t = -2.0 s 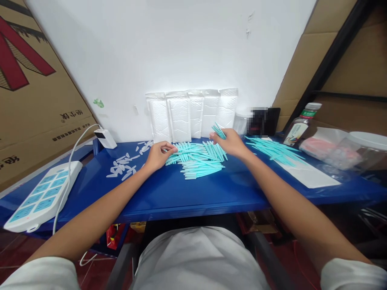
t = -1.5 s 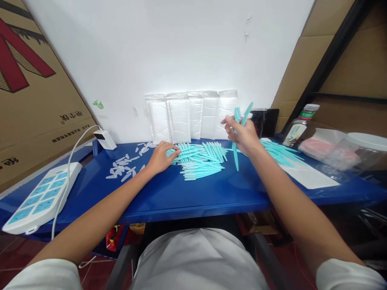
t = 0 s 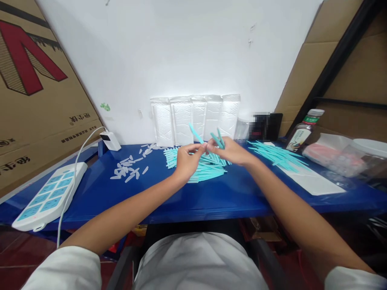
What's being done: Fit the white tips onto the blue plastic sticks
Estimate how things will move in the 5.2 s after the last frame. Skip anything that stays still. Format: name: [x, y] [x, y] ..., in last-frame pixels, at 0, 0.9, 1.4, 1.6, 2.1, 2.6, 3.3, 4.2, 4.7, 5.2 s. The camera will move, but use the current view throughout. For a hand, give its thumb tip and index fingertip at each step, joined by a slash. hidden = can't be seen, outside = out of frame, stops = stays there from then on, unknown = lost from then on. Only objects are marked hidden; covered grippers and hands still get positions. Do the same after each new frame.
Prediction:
small bunch of blue plastic sticks: [219, 142] [224, 136] [222, 139] [222, 139] [223, 139] [216, 143] [222, 140] [215, 142] [207, 152] [208, 153]
blue plastic stick: [197, 135] [201, 133] [192, 147] [190, 149] [191, 148] [190, 152] hidden hidden hidden hidden
small white tip: hidden [149, 165] [171, 150] [176, 152] [176, 152] [178, 155] hidden hidden hidden hidden
small white tip: hidden hidden hidden hidden hidden hidden hidden [163, 155] [179, 155] [179, 155]
left hand: [209, 144]/[209, 151] [154, 170]/[147, 168] [172, 151]/[172, 149] [176, 154]/[176, 152] [176, 154]/[176, 154] [180, 154]/[178, 156] [148, 153]/[142, 155] [165, 159]/[162, 160] [181, 158]/[180, 157] [180, 157]/[179, 156]
right hand: [208, 146]/[209, 151] [213, 137]/[213, 149] [207, 144]/[205, 148] [207, 145]/[202, 143] [208, 144]/[203, 141] [203, 148]/[199, 147] [216, 142]/[218, 142] [209, 144]/[215, 152] [200, 156]/[207, 156] [199, 159]/[204, 158]

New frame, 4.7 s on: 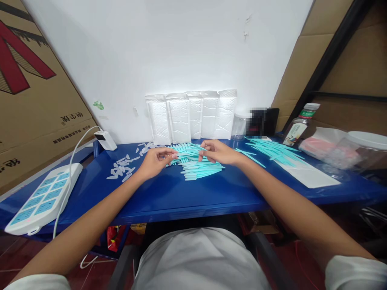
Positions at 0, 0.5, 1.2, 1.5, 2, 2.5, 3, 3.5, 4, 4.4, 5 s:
small bunch of blue plastic sticks: [204, 149] [206, 150] [202, 154] [204, 145] [214, 142] [216, 139] [212, 140] [209, 141] [207, 145] [206, 144] [220, 135]
small white tip: hidden hidden hidden hidden hidden [134, 168] [158, 150] [176, 146] [181, 150] [185, 153] hidden
left hand: [179, 156]/[178, 155] [178, 156]/[177, 154] [183, 160]/[183, 157] [177, 151]/[176, 149] [167, 150]/[167, 148] [136, 172]/[132, 170] [162, 154]/[160, 152] [179, 145]/[178, 145] [183, 150]/[181, 148] [187, 155]/[185, 153] [134, 165]/[132, 158]
right hand: [198, 153]/[204, 153] [197, 156]/[202, 155] [193, 160]/[200, 158] [199, 148]/[204, 152] [207, 142]/[211, 147] [210, 140]/[213, 142] [206, 142]/[208, 144] [202, 146]/[201, 145] [200, 151]/[199, 150] [200, 152]/[201, 152] [217, 137]/[216, 136]

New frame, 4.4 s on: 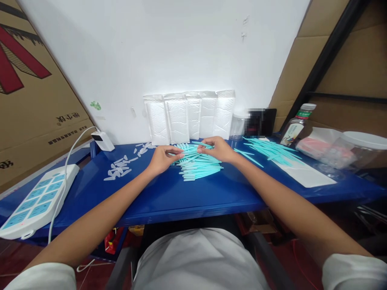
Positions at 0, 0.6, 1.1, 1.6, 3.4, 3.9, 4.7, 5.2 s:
small bunch of blue plastic sticks: [204, 145] [218, 136] [213, 134] [194, 149] hidden hidden hidden hidden
blue plastic stick: [244, 151] [244, 151] [244, 151] [244, 151] [244, 151] [244, 151] [237, 139] [202, 143]
blue plastic stick: [253, 160] [253, 160] [253, 160] [253, 160] [253, 160] [253, 160] [243, 133] [212, 136]
small white tip: hidden hidden [139, 168] [177, 153] hidden hidden hidden hidden
small white tip: hidden hidden hidden hidden [133, 160] [133, 160] [135, 159] [159, 149]
left hand: [185, 156]/[183, 154] [131, 166]/[129, 159] [141, 171]/[137, 169] [176, 155]/[176, 153] [136, 159]/[126, 156] [134, 166]/[125, 160] [137, 162]/[131, 161] [161, 151]/[157, 155]
right hand: [198, 152]/[199, 152] [215, 137]/[214, 136] [215, 138]/[213, 144] [200, 147]/[201, 153] unknown

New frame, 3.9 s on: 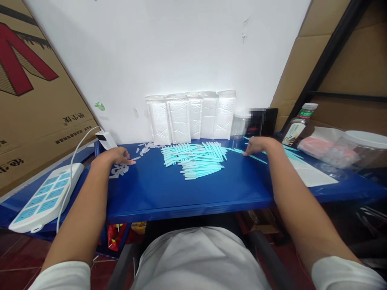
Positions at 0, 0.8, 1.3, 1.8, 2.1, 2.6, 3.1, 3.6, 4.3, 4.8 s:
blue plastic stick: [242, 151] [238, 137] [202, 141] [193, 147] [194, 148] [187, 149] hidden hidden hidden hidden
blue plastic stick: [256, 158] [244, 131] [212, 134] [205, 139] [207, 139] [202, 144] [213, 136] [215, 135] [210, 140] [193, 147]
small white tip: [135, 159] [137, 158] [161, 148] [176, 155] [177, 155] [174, 149] hidden hidden hidden hidden
small white tip: hidden hidden hidden hidden hidden hidden hidden [150, 152] [152, 156] [169, 152]
left hand: [136, 165]/[128, 159] [139, 161]/[134, 160] [163, 150]/[159, 154] [177, 158]/[172, 166] [177, 158]/[172, 165] [174, 149]/[173, 154] [148, 148]/[149, 144] [151, 153]/[147, 156] [155, 160]/[147, 162] [172, 155]/[171, 155]

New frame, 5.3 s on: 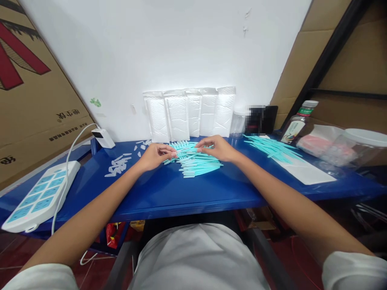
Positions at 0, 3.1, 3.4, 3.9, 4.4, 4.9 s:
large bunch of blue plastic sticks: hidden hidden [254, 113] [231, 132] [223, 135] [220, 137]
left hand: [178, 154]/[177, 153] [142, 148]/[139, 147] [142, 148]/[139, 147] [141, 151]/[139, 149] [144, 149]/[145, 146] [146, 148]/[142, 148]

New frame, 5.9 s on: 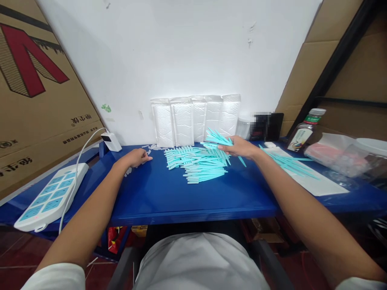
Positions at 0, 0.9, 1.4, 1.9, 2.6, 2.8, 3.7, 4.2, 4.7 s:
large bunch of blue plastic sticks: [222, 141] [211, 146] [210, 147] [207, 148] [205, 144] [217, 136] [218, 138] [214, 142] [209, 148]
small white tip: [151, 157] [182, 156] [184, 156] [186, 157] [184, 154] hidden hidden hidden hidden
left hand: [154, 158]/[145, 160] [183, 157]/[183, 160] [184, 155]/[184, 159] [187, 158]/[185, 162] [186, 154]/[184, 159] [181, 152]/[179, 156] unknown
right hand: [218, 147]/[226, 150] [207, 153]/[209, 153] [206, 159]/[204, 153] [203, 158]/[202, 154] [201, 151]/[202, 149] [213, 141]/[216, 142] [214, 143]/[217, 146] [210, 147]/[215, 151] [206, 155]/[208, 155]

